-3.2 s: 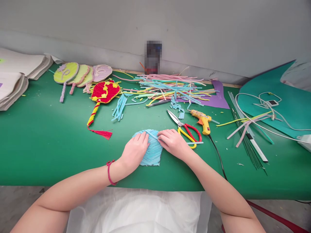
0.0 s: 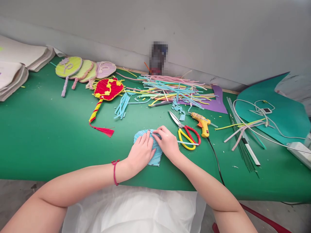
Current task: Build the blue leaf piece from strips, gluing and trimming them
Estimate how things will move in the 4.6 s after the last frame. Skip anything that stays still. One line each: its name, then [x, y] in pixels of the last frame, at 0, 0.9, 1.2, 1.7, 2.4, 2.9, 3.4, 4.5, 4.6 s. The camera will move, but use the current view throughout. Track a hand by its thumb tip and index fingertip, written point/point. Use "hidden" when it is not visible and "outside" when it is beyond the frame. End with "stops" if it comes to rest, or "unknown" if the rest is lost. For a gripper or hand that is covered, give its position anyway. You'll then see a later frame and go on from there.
long light blue pipe cleaner: [180, 142] [179, 133] [172, 119] [172, 117] [170, 118] [170, 118] hidden [172, 117] [173, 117]
left hand: [154, 148]/[151, 139] [154, 148]/[152, 139] [154, 148]/[151, 140] [155, 148]/[151, 138] [157, 147]/[153, 134] [138, 123]/[140, 124] [147, 127]/[148, 128] [150, 130]/[148, 129] [150, 129]/[148, 129]
right hand: [154, 134]/[153, 134] [154, 132]/[154, 134] [152, 131]/[153, 133] [159, 129]/[158, 131] [161, 132]/[155, 130] [158, 137]/[150, 133] unknown

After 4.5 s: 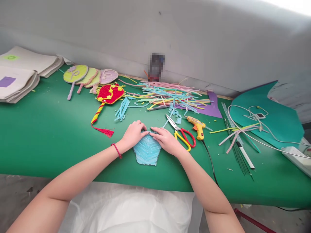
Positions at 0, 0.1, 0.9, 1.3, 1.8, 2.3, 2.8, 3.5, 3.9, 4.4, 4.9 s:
blue pipe-cleaner leaf piece: [147, 150] [147, 150] [147, 148] [148, 150] [148, 148] [148, 142] [148, 140] [146, 136] [145, 135] [147, 138] [147, 143]
long light blue pipe cleaner: [168, 120] [169, 120] [171, 120] [172, 123] [173, 123] [176, 114] [176, 113] [166, 110] [164, 109] [169, 112] [171, 118]
red and yellow scissors: [180, 132] [180, 132] [180, 132] [180, 132] [180, 132] [180, 132] [180, 132] [179, 132] [179, 132] [184, 141] [182, 144]
left hand: [148, 132]/[146, 131] [148, 131]/[146, 131] [146, 132]/[145, 132] [148, 133]/[147, 133] [151, 133]/[152, 131] [151, 127]/[149, 127] [151, 127]/[149, 126] [149, 124]/[146, 123] [147, 122]/[145, 122] [149, 125]/[147, 124] [150, 128]/[148, 128]
right hand: [155, 138]/[149, 135] [155, 137]/[149, 134] [150, 136]/[150, 132] [151, 136]/[151, 133] [153, 133]/[152, 130] [163, 123]/[162, 122] [159, 124]/[159, 125] [180, 136]/[180, 129] [182, 139]/[181, 129] [180, 145]/[179, 137] [178, 151]/[176, 140]

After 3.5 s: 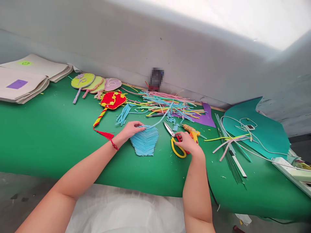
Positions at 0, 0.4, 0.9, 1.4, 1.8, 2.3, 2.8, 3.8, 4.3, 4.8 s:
blue pipe-cleaner leaf piece: [144, 140] [143, 139] [145, 142] [145, 146] [146, 149] [146, 151] [145, 151] stops
long light blue pipe cleaner: [164, 116] [163, 116] [167, 119] [169, 124] [173, 127] [173, 127] [172, 128] [173, 131] stops
red and yellow scissors: [175, 138] [176, 138] [179, 146] [177, 149] [176, 149] stops
left hand: [148, 128]/[145, 128] [147, 127]/[144, 127] [148, 129]/[146, 129] [149, 132]/[147, 133] [150, 136]/[149, 136] stops
right hand: [176, 142]/[176, 136] [178, 145]/[177, 136] [175, 150]/[175, 142] [174, 155]/[173, 145] [173, 155]/[171, 145] stops

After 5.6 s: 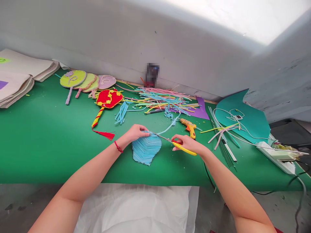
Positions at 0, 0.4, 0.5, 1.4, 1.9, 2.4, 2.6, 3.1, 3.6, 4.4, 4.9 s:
red and yellow scissors: [175, 143] [177, 138] [176, 137] [175, 135] [175, 135] [175, 135] [175, 135] [175, 135] [175, 135] [171, 134] [177, 132]
right hand: [172, 150]/[171, 143] [173, 144]/[174, 137] [174, 142]/[174, 134] [158, 134]/[158, 135] [158, 133]/[158, 135] [159, 132]/[156, 134] [156, 135]/[156, 135] [157, 133]/[156, 134] [157, 134]/[157, 135] [164, 133]/[165, 130] [166, 127]/[165, 127]

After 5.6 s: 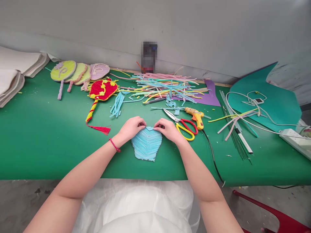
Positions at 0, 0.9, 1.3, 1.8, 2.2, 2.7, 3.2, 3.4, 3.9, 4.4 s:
yellow hot glue gun: [196, 115] [196, 115] [197, 115] [205, 109] [191, 113] [170, 119] [171, 120] [171, 121] [168, 122] [167, 121]
left hand: [144, 126]/[146, 127] [148, 125]/[150, 122] [155, 146]/[156, 131] [143, 126]/[143, 125] [143, 129]/[142, 128] [141, 123]/[143, 125] [144, 124]/[144, 125] [145, 124]/[144, 125] [145, 126]/[143, 129] [145, 127]/[143, 129]
right hand: [154, 128]/[155, 129] [196, 116]/[203, 119] [195, 116]/[200, 119] [205, 111]/[205, 114] unknown

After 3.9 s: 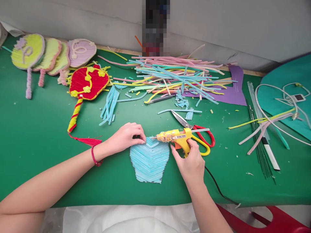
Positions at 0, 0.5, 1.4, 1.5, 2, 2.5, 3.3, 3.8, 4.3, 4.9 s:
yellow hot glue gun: [179, 137] [177, 137] [177, 137] [177, 137] [177, 139] [178, 140] [180, 140] [182, 141] [184, 140] [186, 140]
right hand: [174, 146]/[186, 140] [174, 146]/[183, 139] [175, 146]/[184, 139] [176, 146]/[184, 139] [177, 147]/[185, 141] [178, 148]/[186, 143] [180, 150]/[188, 144] [181, 151]/[189, 144] [182, 151]/[191, 144] [184, 150]/[193, 144]

